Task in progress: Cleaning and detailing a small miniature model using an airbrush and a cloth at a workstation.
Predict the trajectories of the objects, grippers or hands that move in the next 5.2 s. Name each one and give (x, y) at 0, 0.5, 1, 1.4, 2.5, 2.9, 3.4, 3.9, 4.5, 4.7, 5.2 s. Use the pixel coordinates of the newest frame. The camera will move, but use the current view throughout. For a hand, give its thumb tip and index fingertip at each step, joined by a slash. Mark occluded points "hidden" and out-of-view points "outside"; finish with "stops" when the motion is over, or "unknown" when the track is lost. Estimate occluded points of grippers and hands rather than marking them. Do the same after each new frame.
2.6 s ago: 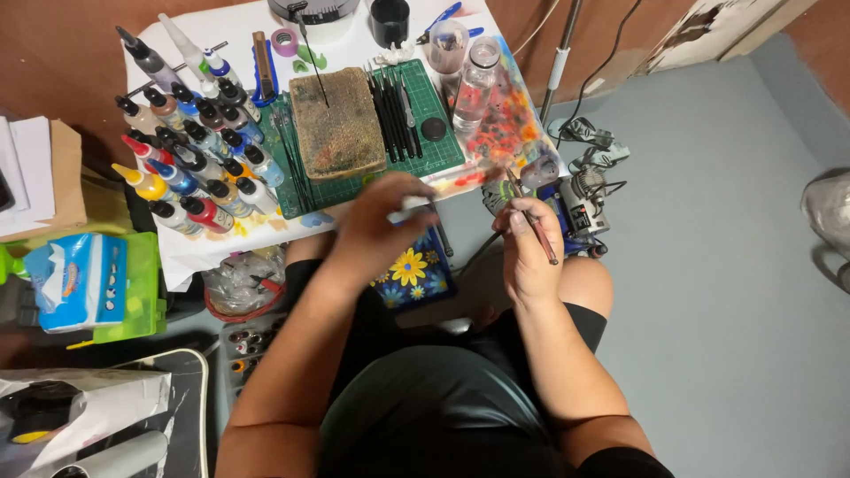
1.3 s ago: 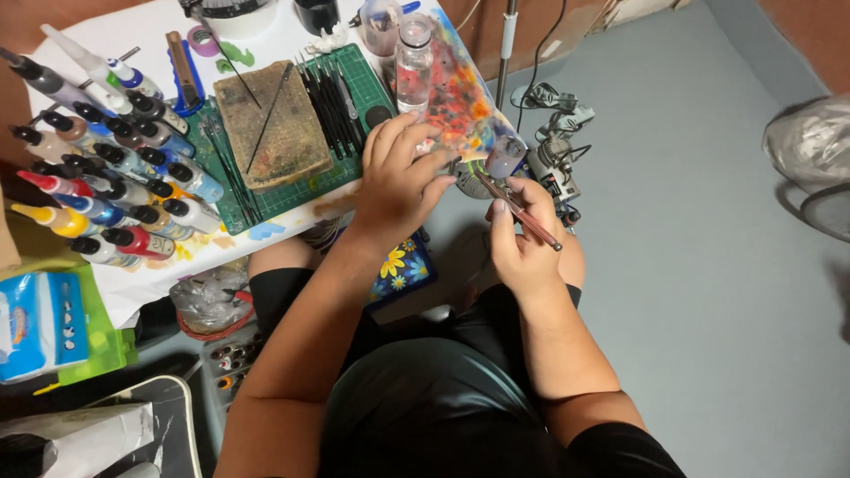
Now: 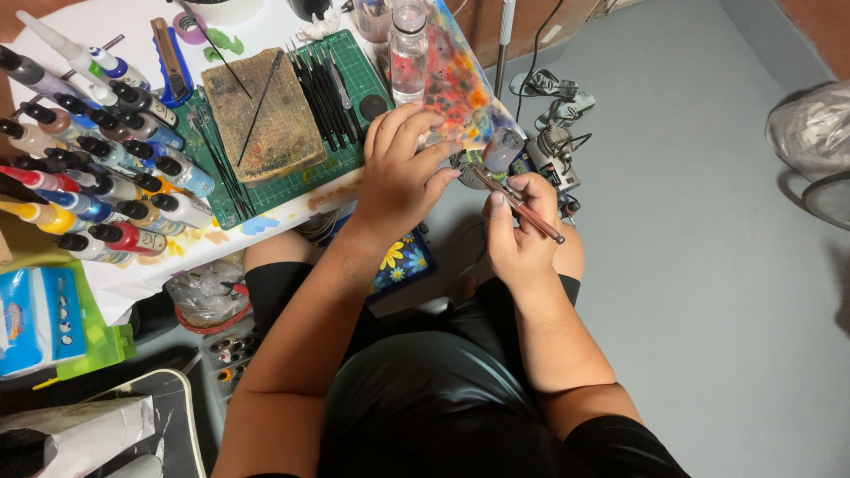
airbrush with red handle: (515, 203) (503, 203) (517, 207) (510, 202) (511, 196) (512, 197) (503, 196) (522, 204) (473, 219) stops
small dark miniature part: (458, 161) (460, 158) (457, 159) (457, 157) (454, 152) (454, 153) (453, 154) (396, 186) (347, 158) stops
left hand: (455, 167)/(454, 147) (455, 169)/(454, 151) (455, 167)/(451, 146) (455, 169)/(453, 146) (445, 148)/(460, 145) (443, 151)/(458, 141) (448, 153)/(456, 141) (408, 199)/(398, 172) (351, 170)/(340, 154) stops
right hand: (498, 192)/(512, 184) (490, 193)/(504, 182) (499, 194)/(515, 178) (495, 193)/(508, 181) (495, 186)/(508, 175) (498, 187)/(513, 175) (489, 187)/(502, 176) (512, 197)/(524, 179) (466, 215)/(472, 201) stops

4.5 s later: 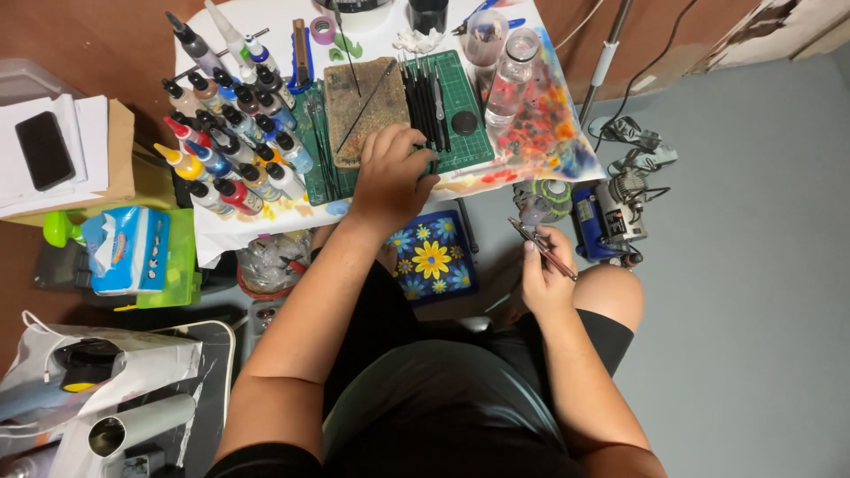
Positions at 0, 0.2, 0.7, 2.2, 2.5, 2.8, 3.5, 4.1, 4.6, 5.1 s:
small dark miniature part: hidden hidden hidden hidden hidden hidden outside outside (499, 181) (517, 212)
thin black holder stick: (349, 57) (349, 57) (349, 57) (349, 57) (349, 57) (349, 57) (351, 37) (356, 28) (504, 222) hidden
left hand: (435, 176)/(430, 160) (434, 177)/(430, 159) (433, 179)/(430, 159) (426, 159)/(420, 162) (428, 166)/(418, 163) (419, 162)/(408, 160) (350, 67)/(334, 42) (357, 59)/(367, 53) (513, 250)/(511, 243) (520, 269)/(523, 268)
right hand: (534, 240)/(542, 228) (531, 241)/(540, 228) (532, 241)/(539, 228) (533, 241)/(540, 229) (534, 241)/(540, 229) (533, 240)/(541, 228) (526, 249)/(533, 232) (519, 253)/(518, 238) (529, 230)/(531, 220) (516, 231)/(519, 226)

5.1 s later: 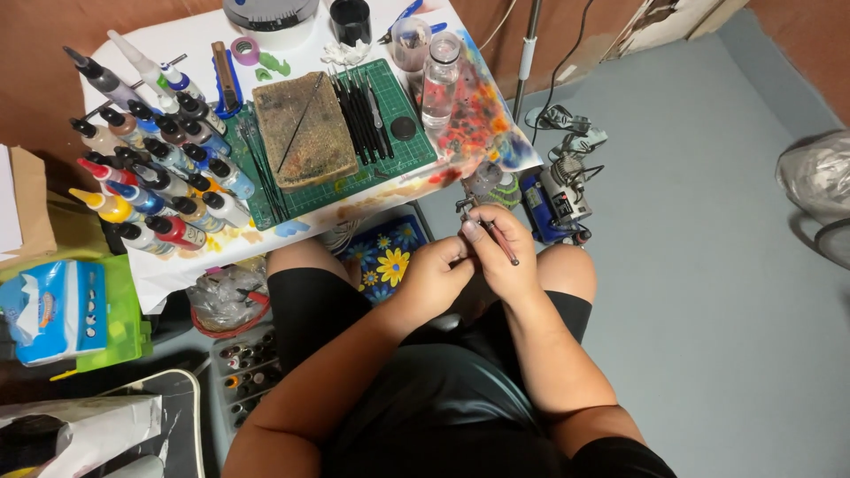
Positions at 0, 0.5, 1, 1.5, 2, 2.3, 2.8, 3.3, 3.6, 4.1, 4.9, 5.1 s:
airbrush with red handle: (491, 228) (489, 238) (487, 243) (487, 243) (485, 242) (485, 242) (484, 244) (484, 244) (484, 244) (485, 237) (494, 208) (491, 204)
small dark miniature part: (464, 206) (456, 226) (451, 231) (451, 233) (450, 233) (449, 233) (449, 235) (448, 235) (449, 235) (432, 223) (472, 277) (472, 278)
left hand: (475, 261)/(478, 259) (441, 243)/(443, 212) (441, 247)/(452, 218) (441, 246)/(451, 221) (441, 244)/(450, 220) (440, 246)/(451, 221) (440, 247)/(449, 224) (442, 246)/(447, 224) (442, 244)/(447, 224) (431, 234)/(435, 212) (482, 295)/(482, 266) (482, 297)/(484, 269)
right hand: (465, 225)/(467, 219) (461, 243)/(466, 238) (458, 248)/(462, 245) (456, 250)/(459, 249) (457, 249)/(459, 249) (456, 250)/(459, 251) (455, 251)/(459, 253) (454, 250)/(457, 250) (452, 249)/(455, 249) (458, 241)/(461, 236) (492, 205)/(480, 206) (486, 201)/(476, 199)

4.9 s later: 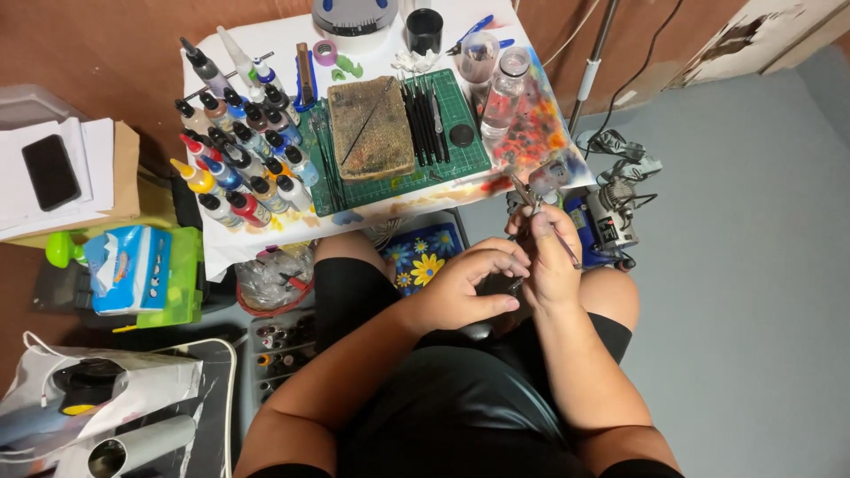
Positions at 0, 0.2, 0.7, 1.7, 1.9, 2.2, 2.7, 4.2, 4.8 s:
airbrush with red handle: (543, 219) (540, 216) (548, 225) (585, 224) (600, 227) stops
small dark miniature part: (515, 283) (515, 283) (427, 197) (502, 164) (538, 170) (551, 172) (553, 176) (553, 187) (556, 188)
left hand: (522, 302)/(526, 274) (523, 303)/(527, 276) (451, 204)/(448, 181) (503, 176)/(504, 153) (537, 181)/(544, 156) (550, 182)/(555, 162) (551, 185)/(557, 164) (547, 186)/(563, 181) (551, 184)/(564, 176)
right hand: (541, 216)/(529, 216) (536, 212)/(525, 208) (537, 222)/(533, 213) (576, 215)/(591, 202) (588, 215)/(601, 201) (592, 219)/(602, 205) (591, 220)/(605, 214) (593, 214)/(608, 206) (590, 220)/(604, 213)

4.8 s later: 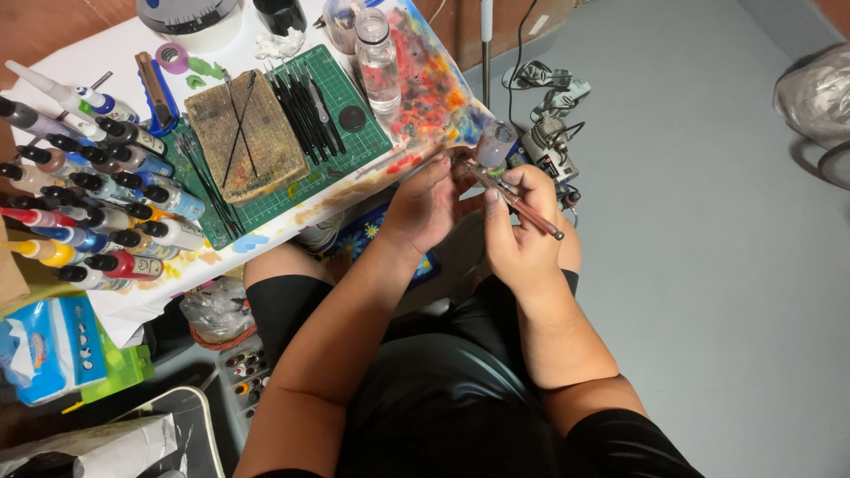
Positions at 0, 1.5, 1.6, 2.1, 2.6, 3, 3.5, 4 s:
airbrush with red handle: (513, 199) (512, 209) (514, 209) (508, 221) (470, 243) stops
small dark miniature part: (460, 159) (450, 173) (449, 173) (352, 179) (360, 149) hidden hidden hidden
left hand: (451, 158)/(466, 144) (457, 191)/(453, 161) (456, 190)/(451, 161) (367, 186)/(355, 165) (366, 166)/(359, 143) (367, 165)/(362, 138) (355, 139)/(356, 141) (358, 125)/(354, 136)
right hand: (498, 189)/(510, 177) (497, 202)/(508, 192) (500, 200)/(512, 189) (492, 214)/(503, 198) (459, 238)/(463, 224) stops

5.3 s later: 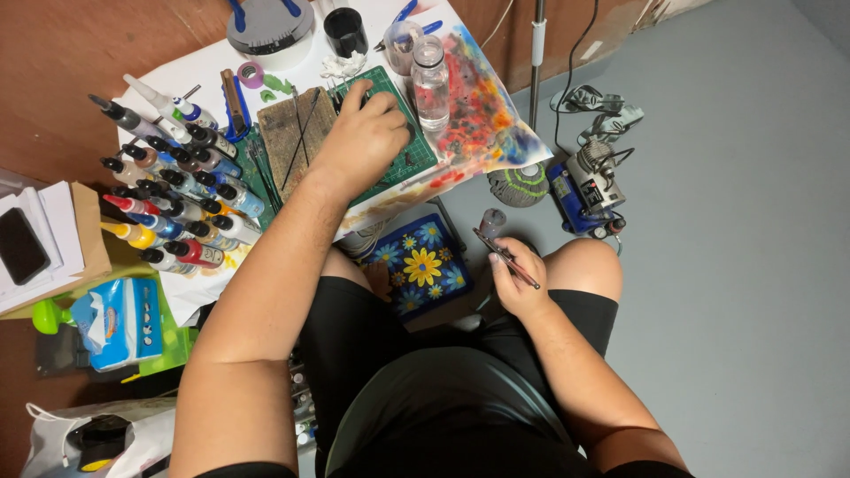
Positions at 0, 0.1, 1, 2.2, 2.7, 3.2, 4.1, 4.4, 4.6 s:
airbrush with red handle: (505, 256) (506, 257) (504, 254) (509, 242) (518, 242) (518, 242) (510, 242) stops
clear plastic pipette: hidden hidden hidden hidden hidden hidden (418, 17) (431, 33) (431, 41)
left hand: (382, 141)/(392, 142) (397, 140)/(390, 138) (370, 234)/(430, 234) (428, 253)/(433, 250) (373, 101)/(381, 101) (375, 120)/(385, 124) outside (427, 27)/(425, 28) (419, 33)/(420, 39)
right hand: (495, 257)/(500, 241) (496, 257)/(499, 241) (495, 250)/(501, 237) (496, 238)/(494, 233) (504, 236)/(502, 233) (503, 237)/(499, 233) (496, 240)/(493, 235) stops

